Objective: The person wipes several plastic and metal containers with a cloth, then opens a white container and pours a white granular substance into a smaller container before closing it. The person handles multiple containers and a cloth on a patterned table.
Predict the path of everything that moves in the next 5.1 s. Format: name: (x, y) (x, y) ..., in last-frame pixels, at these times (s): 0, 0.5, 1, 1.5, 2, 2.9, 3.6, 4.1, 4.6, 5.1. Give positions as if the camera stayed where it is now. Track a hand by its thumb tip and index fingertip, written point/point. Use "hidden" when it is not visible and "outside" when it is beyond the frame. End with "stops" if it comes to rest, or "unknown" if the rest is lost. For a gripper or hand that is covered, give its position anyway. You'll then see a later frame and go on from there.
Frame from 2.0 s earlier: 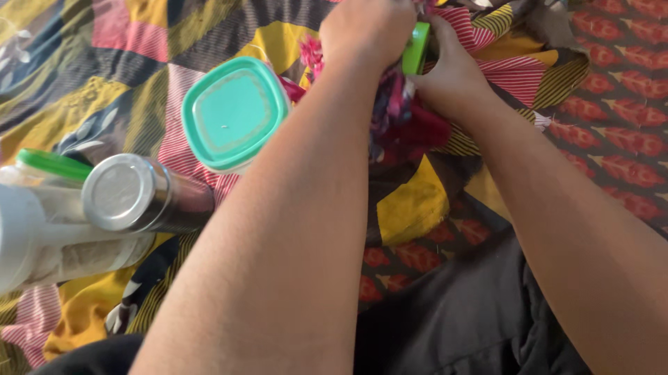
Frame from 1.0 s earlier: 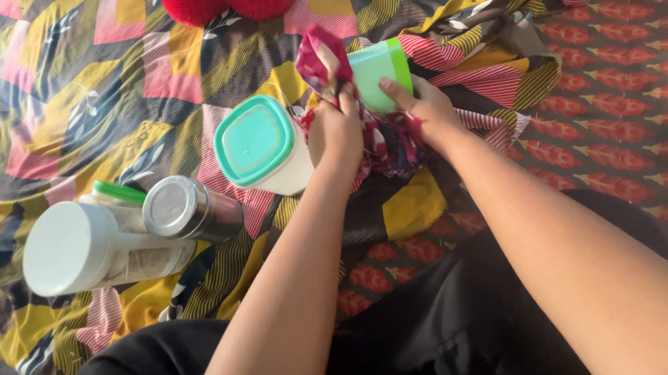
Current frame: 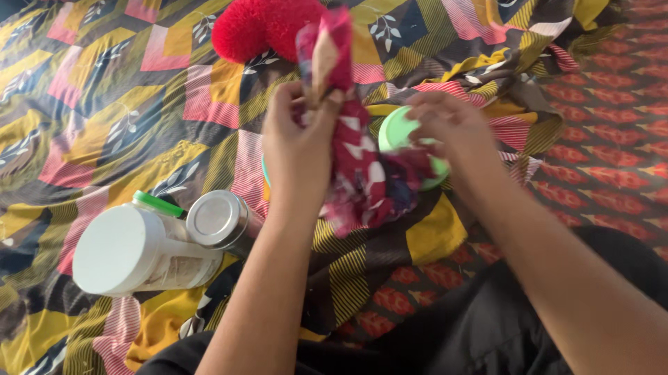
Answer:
green plastic jar with lime lid: (405, 138) (405, 138) (408, 134) (414, 144) (413, 142) (411, 139) (419, 143) (417, 142) (431, 151) (427, 150)
magenta patterned cloth: (355, 156) (371, 172) (438, 131) (441, 149) (415, 149) (441, 162) (455, 150) (470, 153) (471, 147) (456, 150)
left hand: (331, 95)/(313, 94) (327, 80)/(333, 96) (429, 156)/(381, 105) (437, 166)/(392, 118) (438, 160)/(391, 114) (428, 164)/(399, 103) (433, 151)/(384, 111) (413, 149)/(374, 117) (428, 161)/(396, 123) (436, 181)/(402, 113)
right hand: (410, 113)/(409, 94) (355, 215)/(370, 99) (411, 122)/(433, 105) (425, 132)/(436, 115) (413, 148)/(420, 123) (439, 129)/(442, 134) (448, 112)/(461, 114) (457, 123)/(466, 121) (459, 96)/(456, 95) (449, 122)/(459, 124)

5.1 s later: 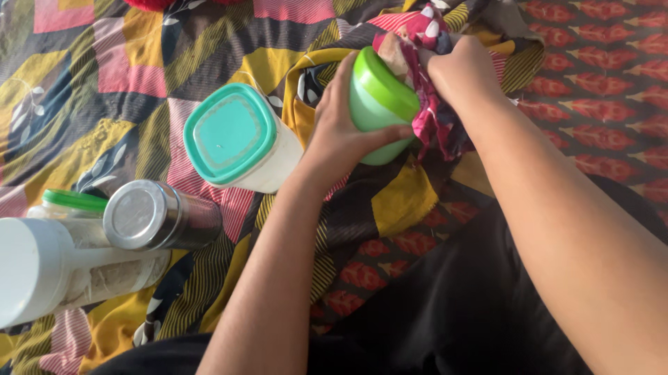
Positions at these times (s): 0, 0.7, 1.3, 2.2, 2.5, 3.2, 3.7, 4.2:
green plastic jar with lime lid: (382, 104) (355, 98) (332, 81) (348, 70) (349, 65) (347, 72) (362, 73) (364, 65)
magenta patterned cloth: (428, 85) (410, 83) (394, 81) (411, 67) (410, 74) (399, 56) (417, 95) (410, 101)
left hand: (406, 136)/(349, 52) (373, 103)/(318, 69) (336, 59)/(290, 66) (355, 47)/(295, 62) (370, 58)/(303, 64) (381, 71)/(328, 54) (387, 82)/(329, 71) (390, 86)/(314, 62)

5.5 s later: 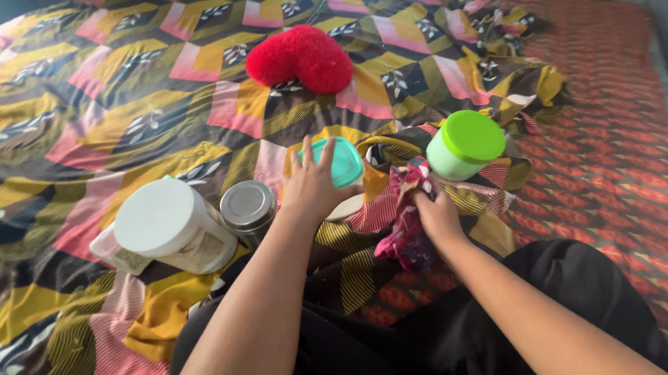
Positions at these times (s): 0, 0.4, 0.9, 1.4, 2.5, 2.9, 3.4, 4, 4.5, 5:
magenta patterned cloth: (409, 217) (410, 198) (409, 154) (372, 137) (371, 128) (375, 119) (398, 146) (393, 146) (396, 147) (408, 150)
translucent white square container: (342, 198) (361, 178) (373, 161) (372, 181) (360, 178) (365, 191) (374, 166) (369, 168) (371, 168) (381, 165)
teal square lid: (334, 162) (338, 134) (353, 177) (358, 175) (356, 174) (362, 179) (356, 166) stops
left hand: (360, 192)/(330, 131) (356, 143)/(293, 115) (344, 141)/(324, 150) (346, 130)/(341, 146) (345, 131)/(344, 131) (350, 134)/(346, 129) (369, 142)/(359, 128) (360, 141)/(356, 133) (356, 142)/(347, 124) (355, 139)/(342, 116)
right hand: (414, 186)/(413, 176) (426, 154)/(424, 153) (400, 142)/(409, 126) (379, 147)/(380, 133) (370, 142)/(370, 126) (371, 137)/(378, 132) (396, 128)/(403, 123) (389, 129)/(396, 121) (390, 132)/(397, 121) (402, 130)/(408, 124)

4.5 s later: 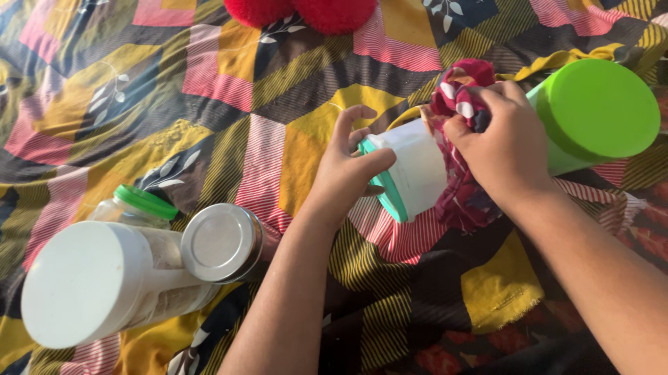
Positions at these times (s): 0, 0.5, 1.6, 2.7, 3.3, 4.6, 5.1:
magenta patterned cloth: (461, 146) (481, 147) (503, 141) (446, 189) (483, 223) stops
translucent white square container: (412, 167) (424, 165) hidden (393, 178) (414, 147) (491, 48) (417, 110)
teal square lid: (384, 181) (365, 189) (363, 127) (406, 133) (416, 82) (352, 141) (366, 187)
left hand: (389, 157)/(371, 113) (387, 157)/(361, 99) (473, 147)/(470, 49) (354, 106)/(348, 138) (423, 117)/(376, 72) (302, 116)/(317, 107) (362, 112)/(369, 114)
right hand: (450, 120)/(465, 96) (473, 112)/(485, 95) (496, 91)/(487, 100) (446, 110)/(442, 105) (420, 181)/(435, 76) (460, 149)/(501, 49) (439, 168)/(471, 50)

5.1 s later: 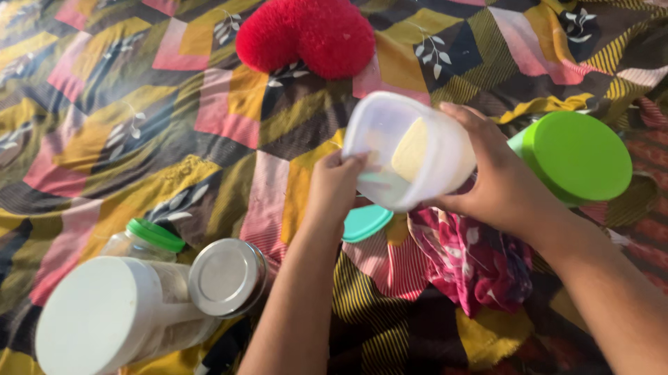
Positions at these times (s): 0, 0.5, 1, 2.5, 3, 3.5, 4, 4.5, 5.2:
translucent white square container: (409, 151) (428, 128) (425, 146) (408, 159) (412, 152) (407, 150) (428, 147) stops
teal square lid: (363, 221) (363, 221) (363, 203) (359, 208) (359, 205) (362, 206) (365, 200) stops
left hand: (361, 150)/(368, 151) (358, 140)/(364, 150) (351, 200)/(332, 193) (325, 185)/(340, 175) stops
right hand: (428, 202)/(454, 105) (502, 121)/(435, 119) (488, 136)/(436, 142) (440, 146)/(434, 123) (441, 140)/(435, 117) (437, 144)/(436, 111) (470, 125)/(459, 123) stops

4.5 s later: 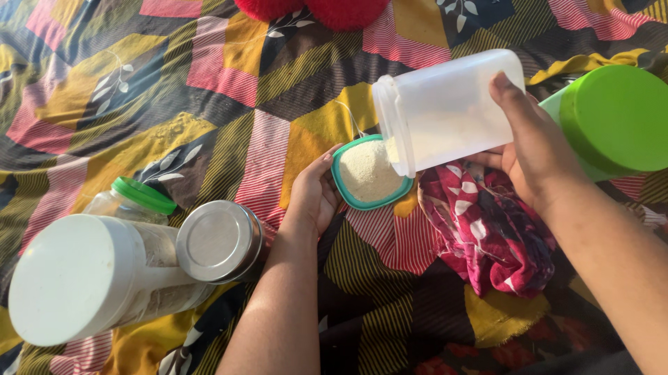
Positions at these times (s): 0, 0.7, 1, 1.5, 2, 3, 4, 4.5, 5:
translucent white square container: (449, 110) (452, 112) (455, 109) (472, 71) (449, 105) (457, 116) (450, 118) stops
teal square lid: (372, 173) (373, 173) (373, 172) (371, 174) (371, 173) (334, 142) (408, 83) (415, 79) (420, 78)
left hand: (327, 155)/(343, 146) (328, 155)/(344, 147) (328, 156)/(344, 147) (326, 157)/(342, 149) (326, 157)/(342, 148) (282, 133)/(297, 120) (332, 73)/(349, 57) (340, 57)/(355, 43) (350, 49)/(361, 34)
right hand: (502, 79)/(483, 83) (505, 79)/(486, 83) (518, 75)/(477, 84) (555, 63)/(470, 81) (512, 101)/(466, 125) (517, 131)/(484, 151) (501, 124)/(462, 149) stops

